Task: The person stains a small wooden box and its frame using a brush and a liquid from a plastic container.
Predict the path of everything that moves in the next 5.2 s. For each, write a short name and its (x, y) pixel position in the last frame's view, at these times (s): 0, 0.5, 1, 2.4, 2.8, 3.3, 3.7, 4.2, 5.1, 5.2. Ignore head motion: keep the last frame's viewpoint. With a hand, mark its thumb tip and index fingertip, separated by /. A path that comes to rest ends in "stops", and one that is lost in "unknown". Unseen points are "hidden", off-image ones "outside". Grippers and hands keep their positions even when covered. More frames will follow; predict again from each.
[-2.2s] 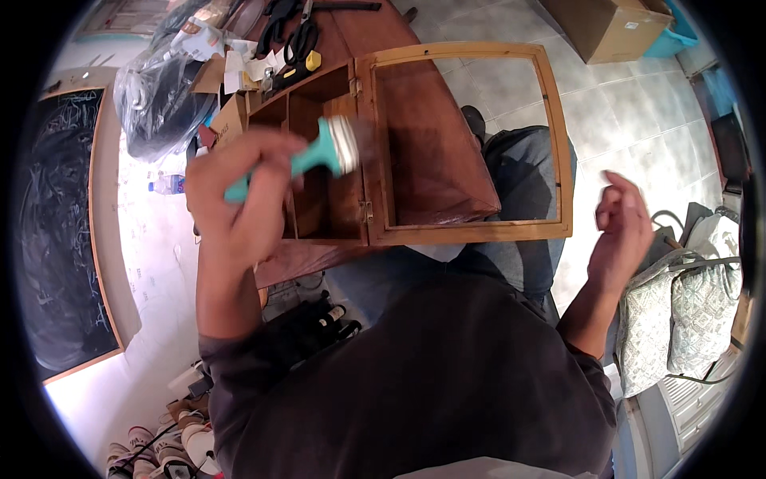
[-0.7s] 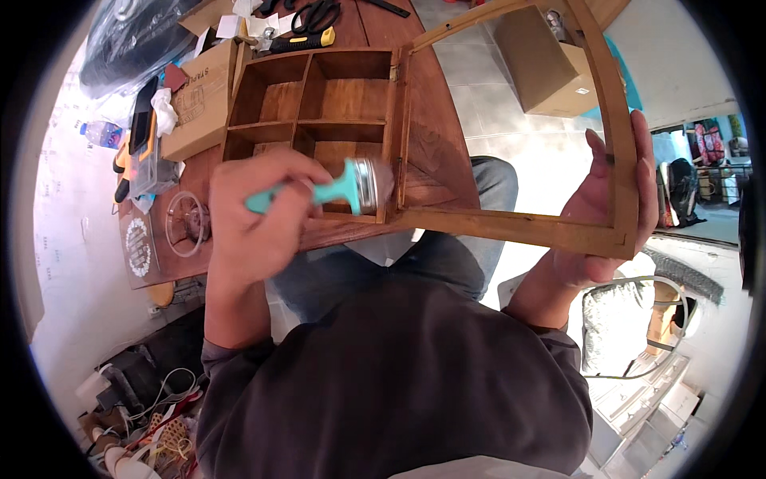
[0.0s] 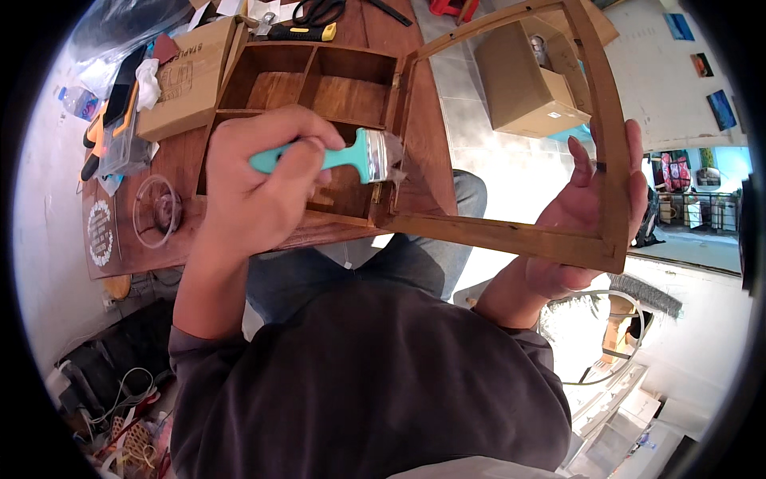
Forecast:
teal-handled paintbrush: (333, 158) (324, 178) (331, 204) (340, 204) (344, 209) (342, 184) (336, 183) (328, 181) (351, 138) (348, 163)
left hand: (317, 156)/(334, 164) (314, 171)/(332, 178) (300, 196)/(319, 196) (319, 210)/(333, 187) (325, 211)/(339, 195) (333, 188)/(346, 187) (350, 157)/(343, 181) (325, 150)/(326, 172) (350, 122)/(355, 135) (346, 140)/(350, 157)
right hand: (569, 285)/(648, 156) (588, 295)/(653, 170) (606, 271)/(647, 179) (598, 270)/(636, 194) (598, 270)/(636, 192) (600, 277)/(645, 188) (604, 279)/(648, 186) (603, 278)/(648, 184) (604, 276)/(648, 178) (604, 274)/(647, 178)

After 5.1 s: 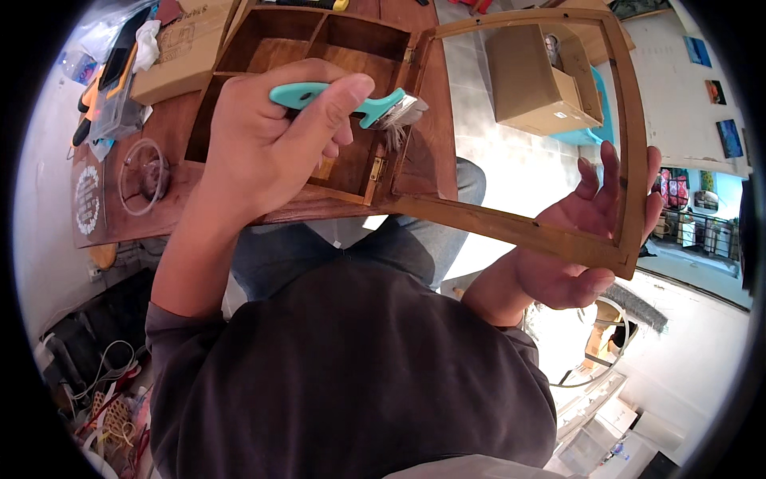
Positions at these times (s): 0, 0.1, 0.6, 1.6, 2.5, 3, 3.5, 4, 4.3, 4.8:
teal-handled paintbrush: (357, 105) (351, 132) (381, 119) (352, 202) (323, 163) (300, 208) (231, 237) (215, 213) (371, 157) (410, 180)
wooden compartment box with hinged frame lid: (401, 117) (406, 113) (410, 112) (414, 110) (385, 110) (373, 110) (369, 119) (350, 126) (334, 111) (320, 118)
left hand: (357, 87)/(361, 103) (351, 106)/(353, 126) (394, 110)/(378, 118) (343, 199)/(346, 186) (310, 144)/(318, 155) (259, 188)/(277, 185) (164, 249)/(194, 227) (170, 230)/(192, 196) (381, 156)/(370, 140) (404, 186)/(411, 175)
right hand: (610, 283)/(663, 189) (610, 281)/(661, 189) (606, 277)/(655, 184) (589, 275)/(627, 201) (550, 196)/(530, 183) (493, 230)/(473, 231) (516, 215)/(495, 220) (423, 269)/(396, 266) (349, 287)/(331, 271) (349, 304)/(342, 274)

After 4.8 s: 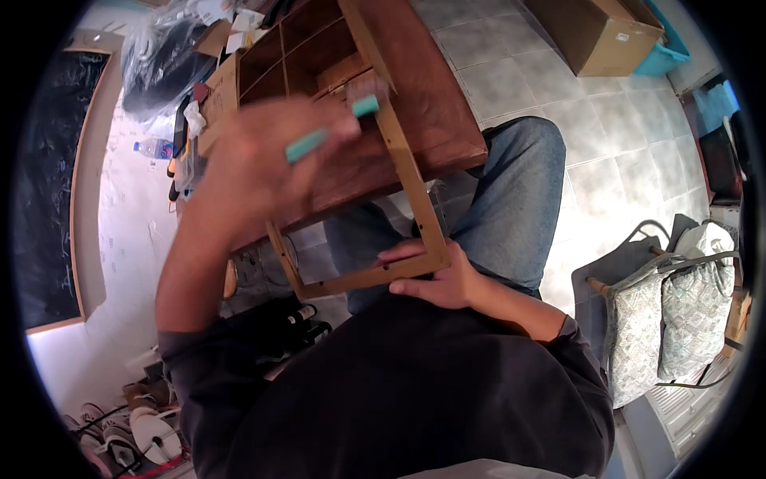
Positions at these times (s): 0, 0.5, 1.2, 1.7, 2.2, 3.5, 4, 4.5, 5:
teal-handled paintbrush: (340, 125) (343, 106) (290, 85) (77, 161) (107, 281) (317, 137) (370, 119) (237, 209) (232, 204)
wooden compartment box with hinged frame lid: (309, 117) (306, 110) (294, 115) (358, 89) (281, 113) (297, 100) (304, 101) (311, 98) (297, 107)
left hand: (334, 132)/(339, 119) (342, 137)/(345, 120) (285, 87)/(285, 81) (45, 192)/(58, 168) (85, 337)/(83, 300) (311, 152)/(310, 143) (369, 144)/(366, 131) (243, 213)/(245, 211) (228, 214)/(231, 211)
right hand: (393, 289)/(383, 257) (394, 293)/(385, 261) (401, 266)/(391, 240) (365, 213)/(404, 152) outside outside outside outside outside

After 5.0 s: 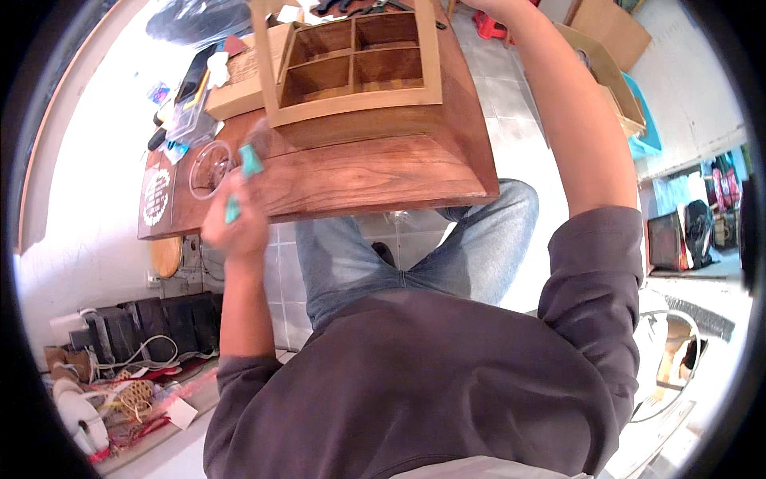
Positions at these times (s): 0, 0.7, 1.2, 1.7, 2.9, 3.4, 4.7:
teal-handled paintbrush: (247, 169) (208, 6) (449, 71) (433, 76) (485, 139) (487, 90) (408, 95)
wooden compartment box with hinged frame lid: (352, 101) (444, 118) (489, 133) (489, 131) (509, 145) (462, 118) (369, 116)
left hand: (240, 178)/(241, 176) outside (480, 60)/(460, 50) (444, 56)/(424, 60) (499, 128)/(486, 115) (493, 107)/(483, 98) (415, 90)/(408, 87)
right hand: outside (436, 265)/(448, 245) (414, 262)/(403, 224) (405, 273)/(395, 264) (412, 309)/(415, 296) (408, 299)/(416, 294) (408, 295)/(411, 268)

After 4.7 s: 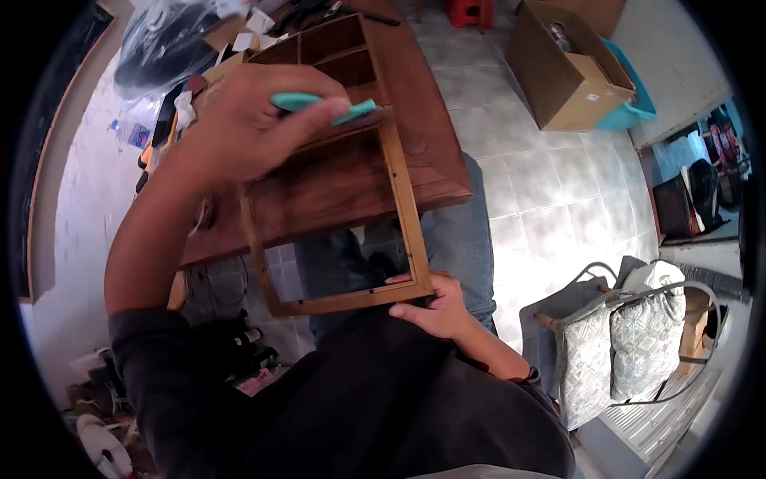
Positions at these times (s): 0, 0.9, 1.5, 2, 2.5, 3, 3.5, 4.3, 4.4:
teal-handled paintbrush: (336, 110) (166, 222) (185, 214) (189, 237) (169, 290) (186, 339) (219, 342) (309, 233) (312, 231)
wooden compartment box with hinged frame lid: (314, 137) (345, 120) (311, 127) stops
clear plastic cup of stain: (201, 212) (201, 212) (201, 212) (201, 230) (208, 268) (212, 310) (241, 304) (389, 225) (388, 223)
left hand: (339, 104)/(337, 101) (157, 215)/(158, 216) (163, 207)/(172, 212) (169, 228)/(177, 229) (154, 286)/(162, 281) (178, 348)/(173, 340) (232, 370)/(193, 355) (226, 215)/(266, 230) (228, 212)/(269, 229)
right hand: (389, 310)/(390, 282) (347, 307)/(346, 297) (265, 307)/(240, 281) (206, 255)/(207, 190) (207, 298)/(210, 230) (214, 336)/(207, 277) (238, 332)/(242, 271) (367, 265)/(432, 180) (369, 263)/(433, 178)

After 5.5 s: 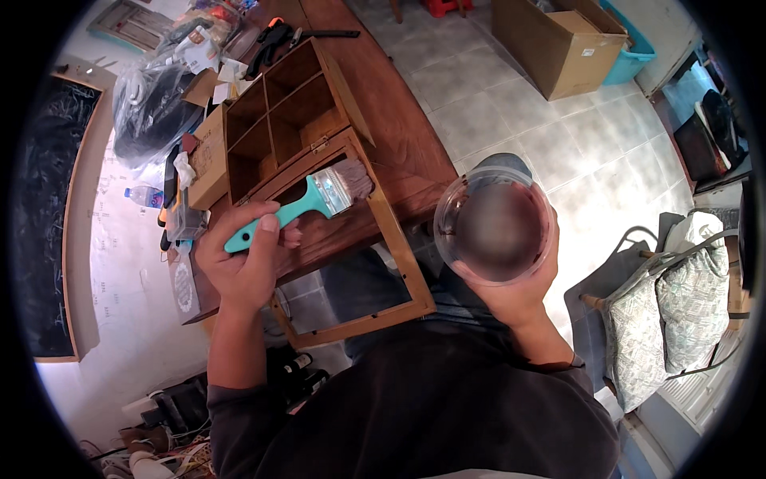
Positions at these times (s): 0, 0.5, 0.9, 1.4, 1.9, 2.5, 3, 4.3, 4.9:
teal-handled paintbrush: (304, 205) (317, 220) (307, 188) (314, 213) (281, 171) (268, 199) (279, 201) (291, 157) (313, 250)
clear plastic cup of stain: (493, 226) (502, 229) (508, 231) (514, 234) (506, 229) (505, 224) (500, 192) (409, 150) (409, 150)
left hand: (268, 213)/(269, 197) (286, 221)/(282, 214) (293, 204)/(285, 190) (294, 221)/(291, 206) (264, 175)/(272, 172) (262, 209)/(259, 201) (269, 220)/(268, 208) (274, 168)/(278, 164) (290, 234)/(291, 230)
right hand: (454, 264)/(532, 185) (463, 262)/(541, 190) (469, 263)/(549, 192) (475, 263)/(557, 193) (476, 258)/(556, 190) (473, 256)/(554, 188) (472, 215)/(544, 150) (462, 273)/(463, 252) (394, 323)/(404, 310)

